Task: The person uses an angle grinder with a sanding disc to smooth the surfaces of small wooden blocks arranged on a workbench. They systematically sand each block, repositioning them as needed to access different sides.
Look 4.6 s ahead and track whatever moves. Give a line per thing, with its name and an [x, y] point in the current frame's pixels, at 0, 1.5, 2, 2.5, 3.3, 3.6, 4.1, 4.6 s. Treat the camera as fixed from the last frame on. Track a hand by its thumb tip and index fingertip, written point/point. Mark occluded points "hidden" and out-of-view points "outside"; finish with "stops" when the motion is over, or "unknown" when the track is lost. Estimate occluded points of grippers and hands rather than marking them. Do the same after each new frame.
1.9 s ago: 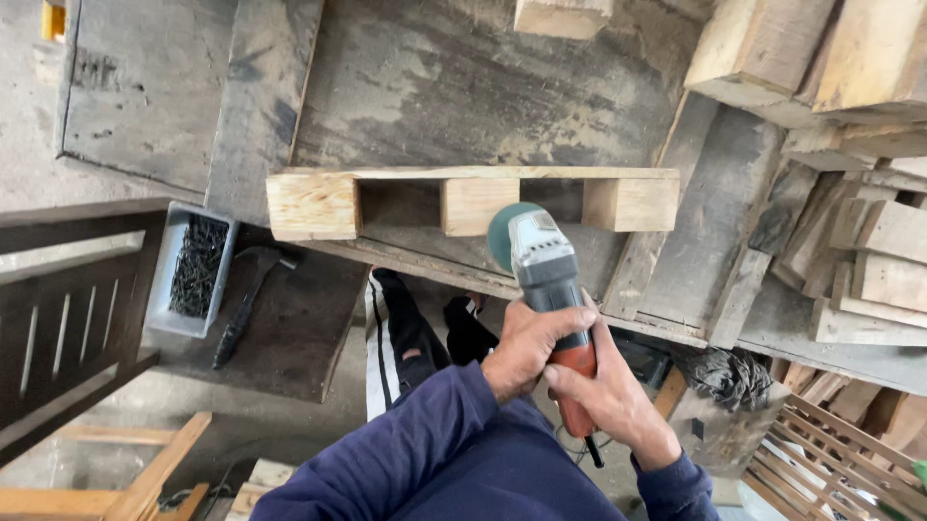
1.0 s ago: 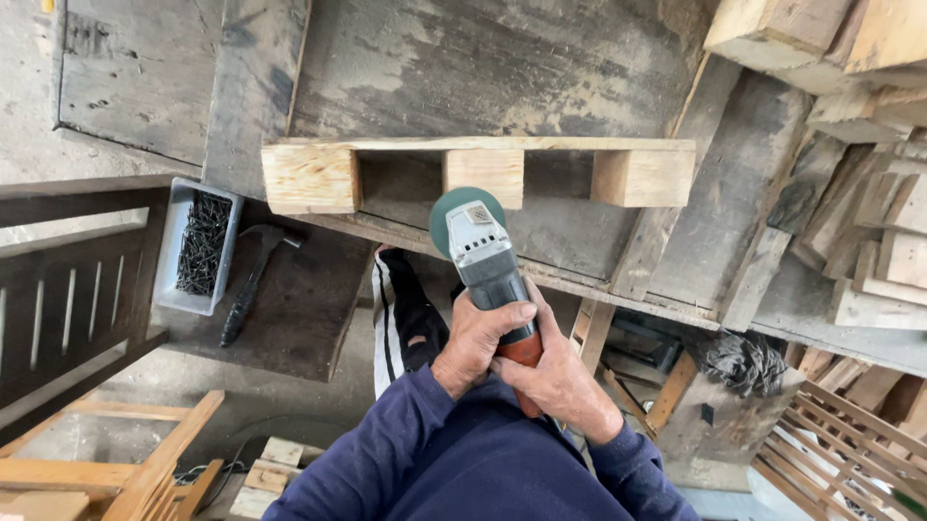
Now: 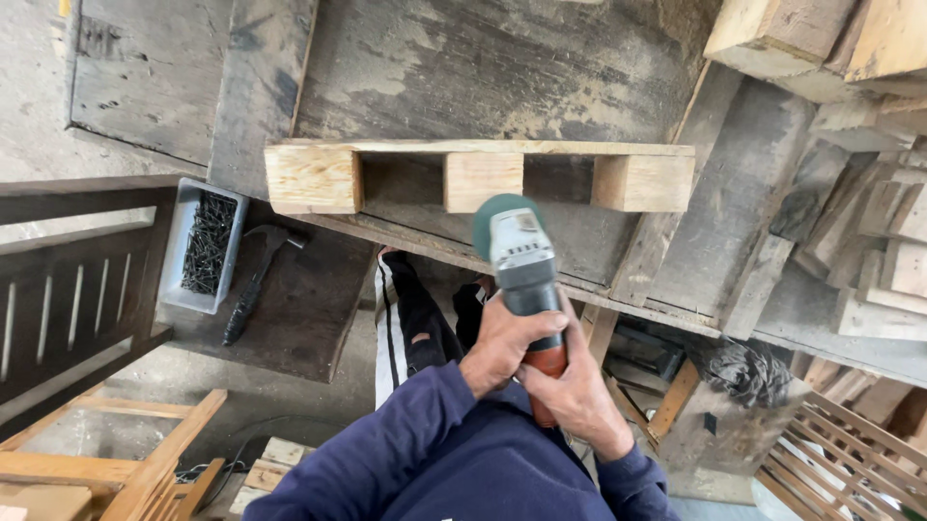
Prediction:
angle grinder with green sanding disc: [530, 297] [438, 206] [469, 205] [572, 199] [618, 209] [643, 207] [614, 208] [572, 204]
left hand: [561, 320]/[550, 298] [465, 212]/[470, 207] [501, 209]/[498, 201] [602, 205]/[595, 199] [652, 214]/[642, 208] [678, 215]/[666, 209] [643, 213]/[633, 207] [598, 206]/[589, 198]
right hand: [521, 369]/[553, 294] [453, 285]/[477, 193] [475, 276]/[502, 190] [581, 268]/[599, 185] [632, 279]/[641, 201] [653, 276]/[670, 197] [629, 278]/[637, 198] [597, 276]/[600, 184]

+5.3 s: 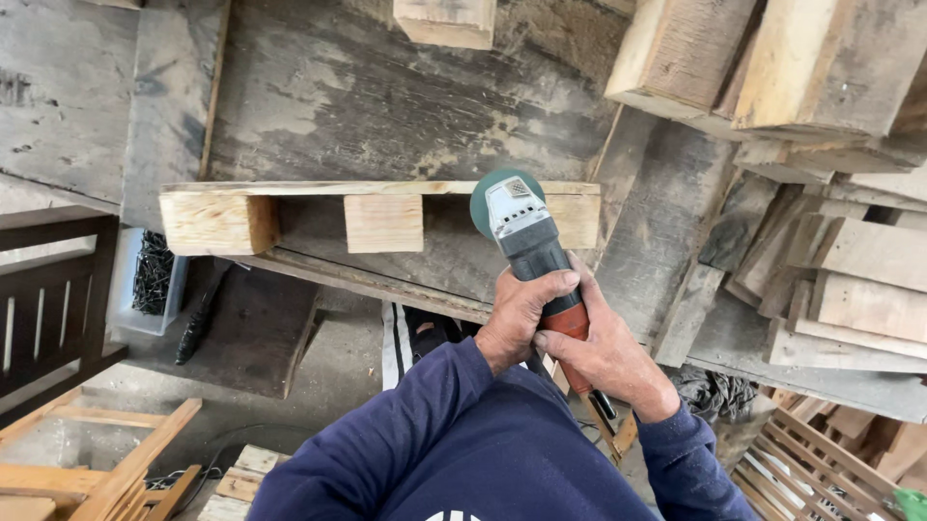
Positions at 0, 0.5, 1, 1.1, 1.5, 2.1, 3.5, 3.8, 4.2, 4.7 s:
angle grinder with green sanding disc: [540, 266] [577, 275] [611, 278] [620, 279] [641, 283] [632, 298] [593, 290] [585, 306] [575, 316] [575, 316]
left hand: [568, 276]/[564, 264] [607, 286]/[602, 276] [642, 293]/[635, 280] [649, 295]/[642, 283] [670, 299]/[661, 288] [667, 317]/[658, 306] [621, 308]/[613, 295] [616, 315]/[607, 294] [606, 326]/[603, 311] [605, 338]/[602, 326]
right hand: [539, 337]/[572, 255] [574, 346]/[605, 264] [605, 348]/[644, 271] [612, 348]/[651, 272] [629, 348]/[669, 276] [617, 362]/[654, 300] [580, 358]/[624, 291] [571, 362]/[617, 287] [567, 377]/[608, 305] [567, 385]/[609, 313]

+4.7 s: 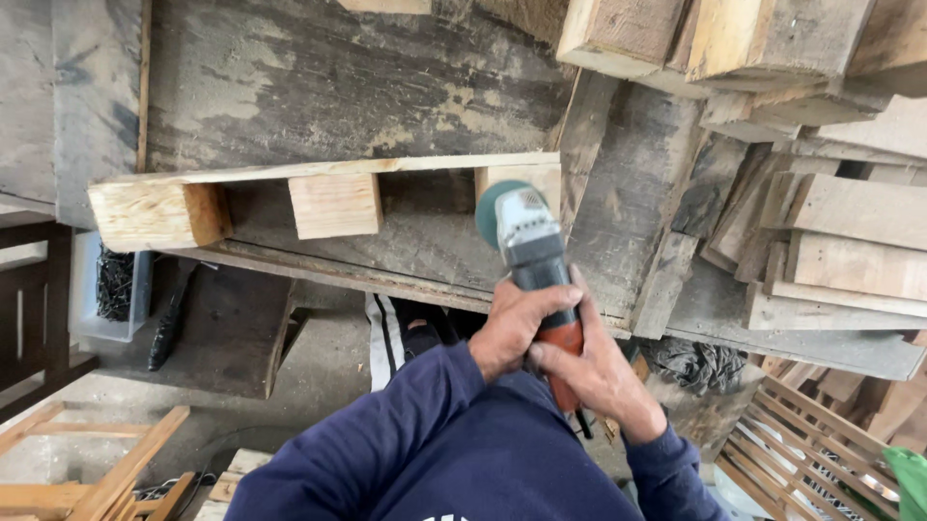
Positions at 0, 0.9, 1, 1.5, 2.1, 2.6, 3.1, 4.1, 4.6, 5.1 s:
angle grinder with green sanding disc: [542, 281] [542, 323] [545, 316] [601, 313] [550, 297] [579, 292] [545, 297] [570, 291] [589, 267] [600, 259]
left hand: [573, 299]/[571, 288] [573, 335]/[565, 313] [577, 336]/[570, 315] [633, 335]/[626, 317] [580, 311]/[574, 293] [607, 315]/[605, 307] [578, 307]/[572, 288] [602, 297]/[596, 282] [621, 290]/[613, 282] [636, 279]/[626, 265]
right hand: [536, 351]/[578, 275] [540, 390]/[574, 303] [547, 390]/[579, 307] [593, 379]/[627, 303] [548, 366]/[587, 287] [563, 360]/[613, 290] [537, 363]/[579, 281] [562, 350]/[606, 281] [578, 337]/[615, 272] [588, 328]/[628, 258]

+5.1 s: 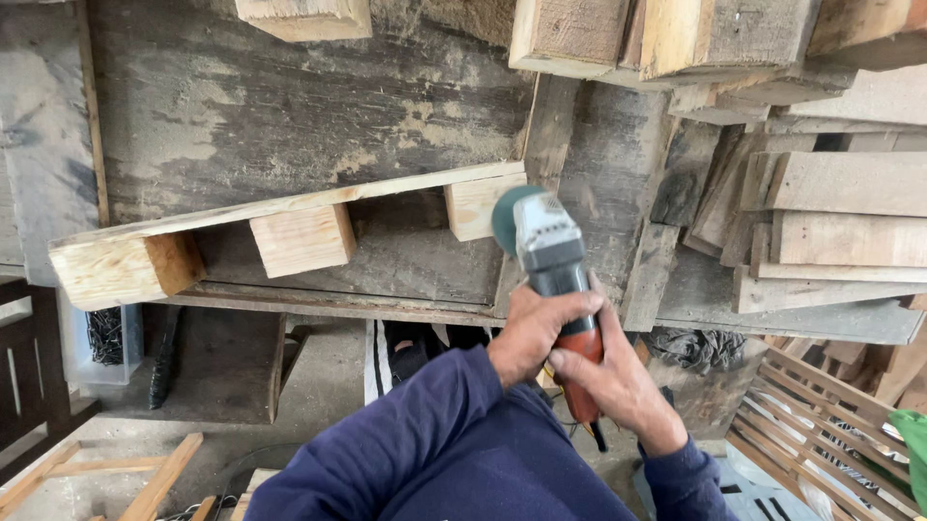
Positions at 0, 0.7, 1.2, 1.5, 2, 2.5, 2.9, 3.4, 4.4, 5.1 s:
angle grinder with green sanding disc: [561, 287] [562, 276] [554, 303] [542, 287] [544, 316] [562, 306] [556, 318] [506, 338] [575, 332] [573, 307]
left hand: [594, 306]/[586, 290] [596, 302]/[595, 297] [586, 302]/[582, 288] [573, 303]/[567, 289] [581, 317]/[574, 297] [596, 332]/[590, 322] [588, 345]/[581, 329] [532, 359]/[527, 340] [591, 361]/[584, 332] [487, 400]/[527, 338]
right hand: [553, 359]/[591, 279] [561, 355]/[596, 280] [550, 362]/[586, 278] [541, 362]/[575, 277] [538, 375]/[576, 291] [558, 382]/[585, 310] [552, 391]/[587, 318] [495, 407]/[534, 331] [545, 366]/[581, 328] [550, 326]/[553, 293]

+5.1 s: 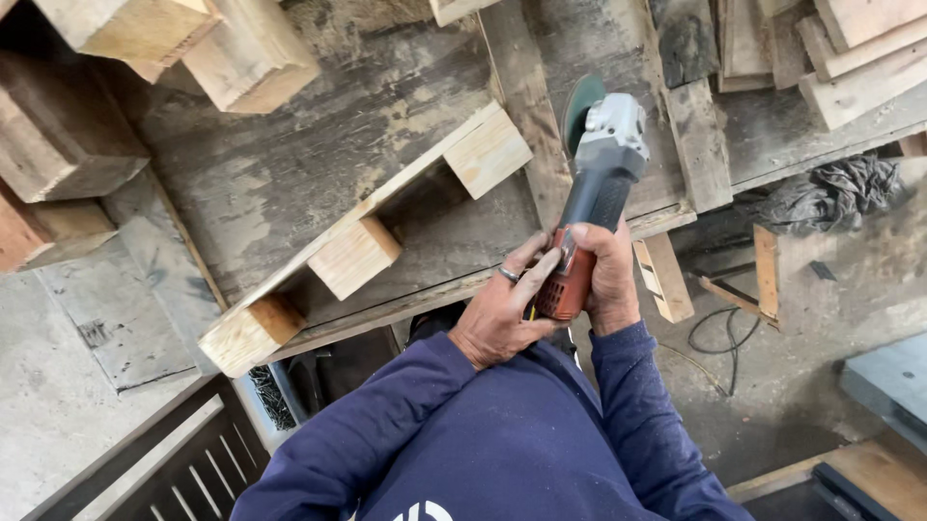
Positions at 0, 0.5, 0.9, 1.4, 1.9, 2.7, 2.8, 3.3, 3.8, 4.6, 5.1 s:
angle grinder with green sanding disc: [594, 203] [568, 212] [573, 236] [581, 246] [561, 202] [475, 237] [475, 242] [472, 256] [504, 261] [588, 231] [434, 262]
wooden slat with three attached blocks: [349, 250] [349, 250] [347, 256] [357, 270] [260, 187] [300, 232] [308, 233] [347, 245] [355, 249] [350, 243] [314, 245]
left hand: [556, 327]/[558, 248] [519, 326]/[528, 278] [466, 240]/[443, 199] [416, 212]/[389, 216] [81, 274]/[112, 249] [320, 289]/[219, 242] [318, 281]/[242, 220] [353, 296]/[307, 229] [356, 302]/[312, 230] [462, 195]/[429, 126] [463, 342]/[438, 285]
right hand: [579, 230]/[576, 204] [559, 234]/[543, 225] [559, 257]/[541, 247] [566, 271]/[545, 260] [554, 239]/[546, 220] [466, 276]/[472, 244] [461, 281]/[467, 252] [454, 300]/[465, 269] [483, 300]/[487, 275] [572, 268]/[568, 247] [432, 304]/[433, 251]

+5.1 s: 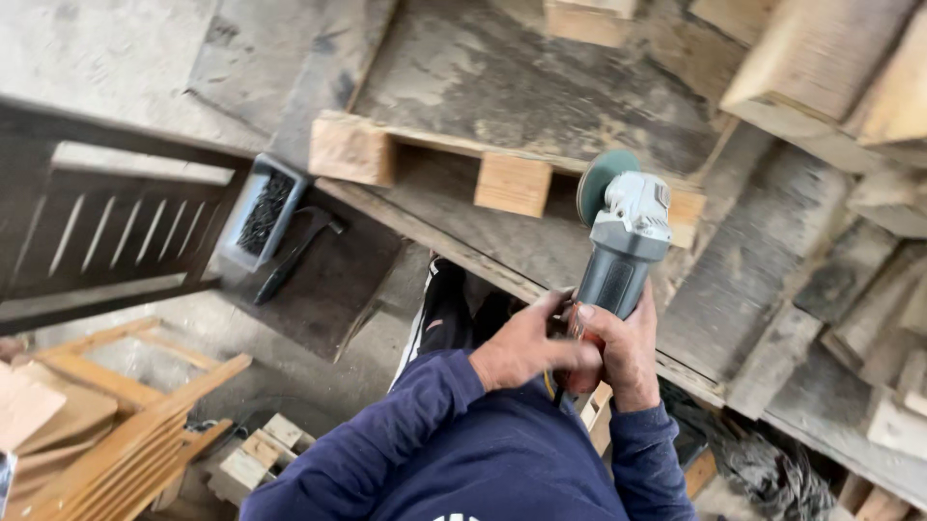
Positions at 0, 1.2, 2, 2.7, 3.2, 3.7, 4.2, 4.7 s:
angle grinder with green sanding disc: [613, 279] [433, 241] [371, 247] [395, 249] [410, 253] [416, 249] [353, 236] [386, 244]
left hand: [588, 355]/[579, 293] [435, 256]/[449, 246] [385, 246]/[398, 237] [412, 253]/[423, 242] [423, 256]/[436, 247] [427, 252]/[442, 246] [370, 233]/[386, 225] [397, 243]/[410, 235]
right hand: [586, 306]/[607, 269] [417, 295]/[457, 231] [363, 300]/[395, 224] [381, 301]/[416, 230] [393, 304]/[432, 235] [392, 302]/[444, 231] [332, 280]/[365, 208] [371, 293]/[410, 226]

